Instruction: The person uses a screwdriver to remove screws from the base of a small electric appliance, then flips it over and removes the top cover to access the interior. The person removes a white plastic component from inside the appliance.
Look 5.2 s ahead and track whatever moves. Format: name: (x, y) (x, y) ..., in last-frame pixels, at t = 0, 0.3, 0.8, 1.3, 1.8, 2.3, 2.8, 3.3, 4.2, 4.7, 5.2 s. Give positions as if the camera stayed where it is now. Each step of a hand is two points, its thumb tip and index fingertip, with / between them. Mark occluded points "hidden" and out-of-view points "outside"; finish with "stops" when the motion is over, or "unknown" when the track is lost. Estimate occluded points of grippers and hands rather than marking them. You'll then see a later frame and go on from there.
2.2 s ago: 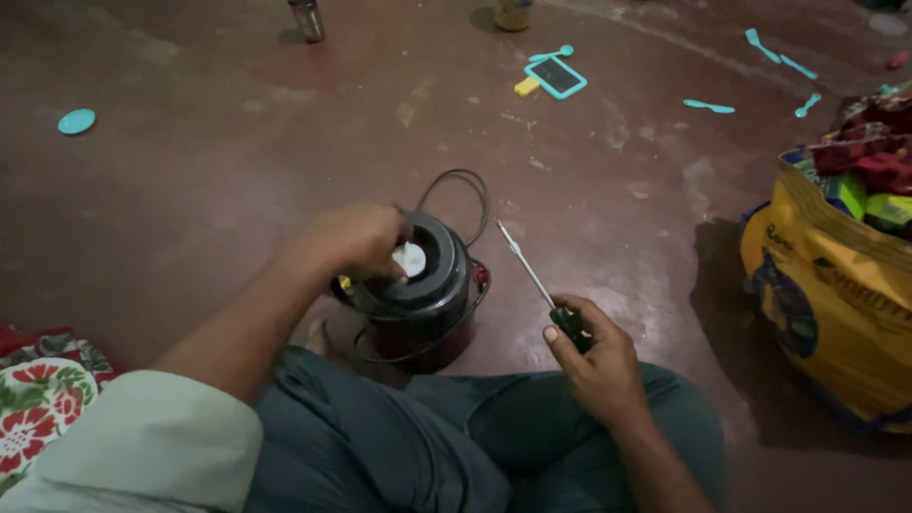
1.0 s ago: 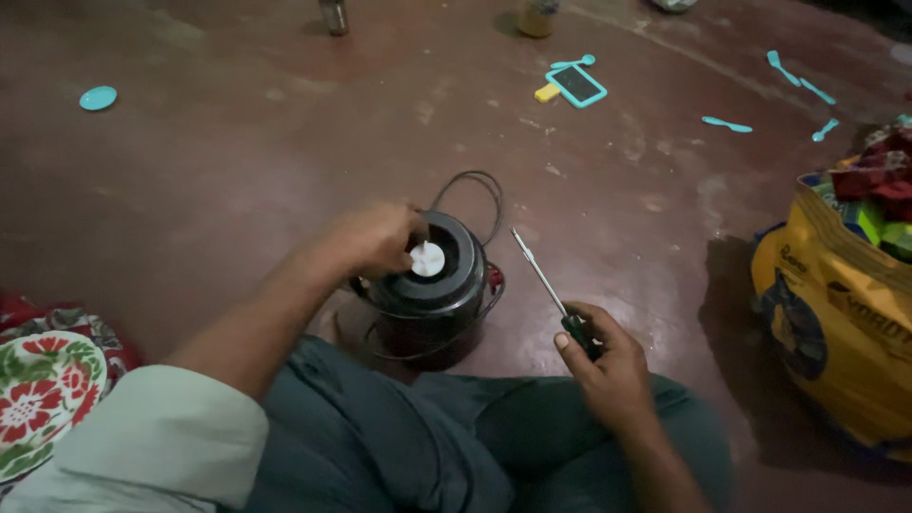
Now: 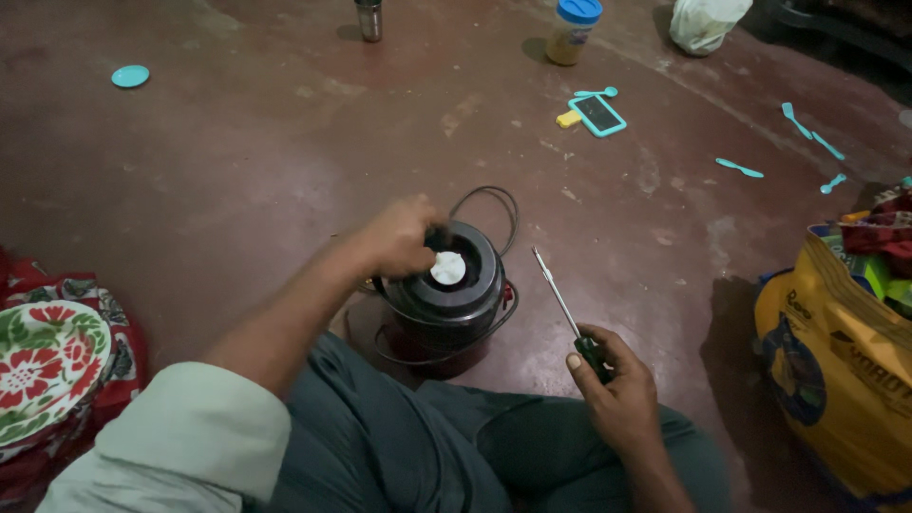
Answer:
green-handled screwdriver: (579, 335) (579, 335) (580, 336) (579, 337) (581, 338) (581, 337) (580, 338) (570, 340) (529, 296) (529, 315) (513, 314)
left hand: (431, 255)/(443, 238) (426, 260)/(434, 252) (432, 262)/(444, 241) (438, 275)/(456, 246) (446, 287)/(445, 253) (435, 274)/(447, 254) (434, 272)/(449, 250) (438, 270)/(461, 248) (444, 271)/(475, 256) (435, 270)/(465, 250) (428, 265)/(457, 251)
right hand: (572, 357)/(579, 329) (572, 357)/(578, 331) (574, 358)/(580, 330) (574, 358)/(580, 331) (574, 358)/(581, 332) (576, 359)/(582, 332) (572, 360)/(580, 331) (576, 367)/(572, 337) (558, 307)/(539, 291) (560, 347)/(537, 316) (533, 357)/(523, 319)

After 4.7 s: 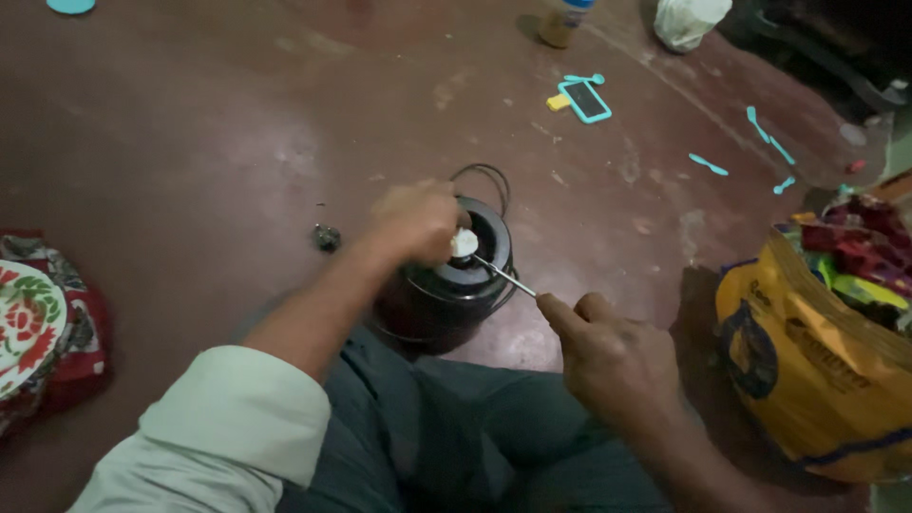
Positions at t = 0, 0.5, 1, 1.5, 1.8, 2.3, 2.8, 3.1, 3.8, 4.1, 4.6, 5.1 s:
green-handled screwdriver: (536, 295) (513, 293) (549, 275) (533, 267) (520, 264) (511, 275) (503, 323) (546, 312) (541, 303) (533, 316) (513, 326) (513, 326)
left hand: (437, 246)/(466, 227) (432, 241)/(459, 229) (436, 242)/(468, 228) (439, 247)/(471, 232) (439, 239)/(474, 226) (446, 237)/(468, 229) (451, 229)/(450, 223) (445, 237)/(467, 221) (446, 251)/(458, 238) (457, 245)/(455, 234) (447, 210)/(450, 183) (452, 213)/(454, 183)
right hand: (565, 327)/(542, 296) (530, 335)/(522, 299) (575, 294)/(553, 275) (560, 282)/(536, 268) (556, 286)/(522, 266) (559, 309)/(516, 273) (517, 353)/(499, 331) (534, 340)/(517, 324) (518, 334)/(518, 316) (499, 345)/(510, 335) (518, 286)/(524, 264) (507, 249)/(504, 236)

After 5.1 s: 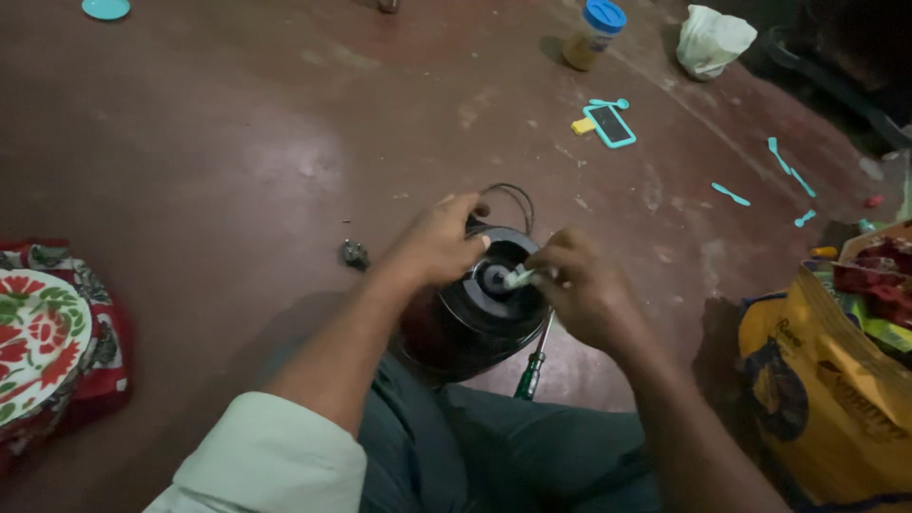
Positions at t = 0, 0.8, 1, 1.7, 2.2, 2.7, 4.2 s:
white plastic coupler: (519, 276) (572, 331) (568, 332) (568, 332) (566, 332) (573, 325) (555, 339)
black mixer grinder base: (479, 302) (483, 302) (483, 302) (480, 300) (481, 301) (482, 306) (487, 285)
left hand: (485, 241)/(487, 210) (490, 280)/(498, 266) (481, 278)/(498, 269) (489, 278)/(494, 270) (481, 279)/(498, 272) (517, 274)/(515, 243) (530, 325)/(540, 326)
right hand: (540, 280)/(537, 266) (577, 336)/(579, 330) (574, 334)/(578, 327) (572, 336)/(575, 327) (573, 333)/(574, 327) (582, 329)/(578, 331) (541, 356)/(542, 332)

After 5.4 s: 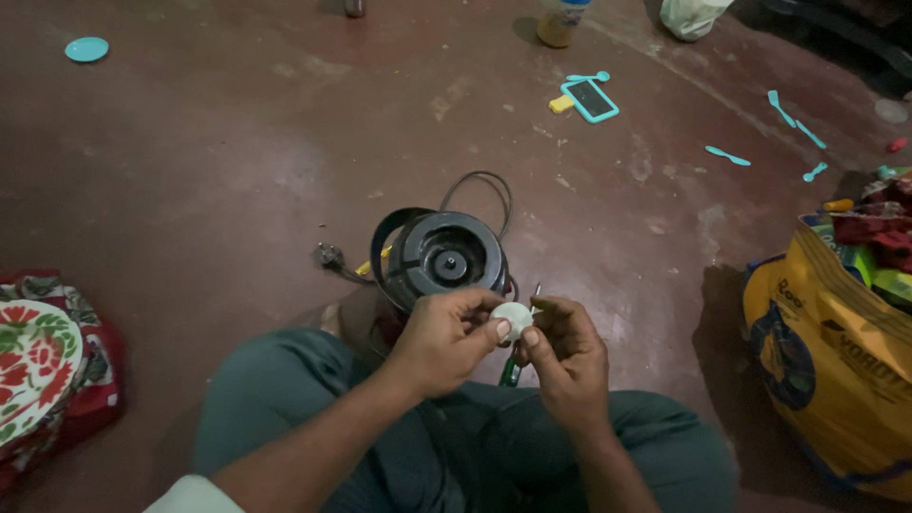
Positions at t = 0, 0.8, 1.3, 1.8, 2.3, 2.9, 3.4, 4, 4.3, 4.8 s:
white plastic coupler: (510, 321) (523, 318) (545, 307) (567, 330) (564, 329) (539, 356) (520, 359) (526, 338) stops
small yellow screwdriver: (372, 262) (372, 262) (372, 262) (359, 215) (348, 173) (355, 213) (386, 218) stops
left hand: (508, 323)/(513, 309) (406, 245)/(396, 230) (355, 184)/(356, 200) (394, 258)/(381, 260) (362, 188)/(357, 185) (382, 214)/(367, 234) (407, 239)/(402, 239) (396, 240)/(393, 237) (394, 238)/(392, 238) (399, 232)/(391, 241)
right hand: (528, 333)/(530, 308) (527, 320)/(537, 304) (557, 309)/(553, 302) (579, 326)/(571, 318) (572, 320)/(556, 306) (524, 323)/(521, 324) (508, 316)/(503, 322) (522, 319)/(519, 305) (521, 315)/(518, 305) (526, 329)/(526, 297)

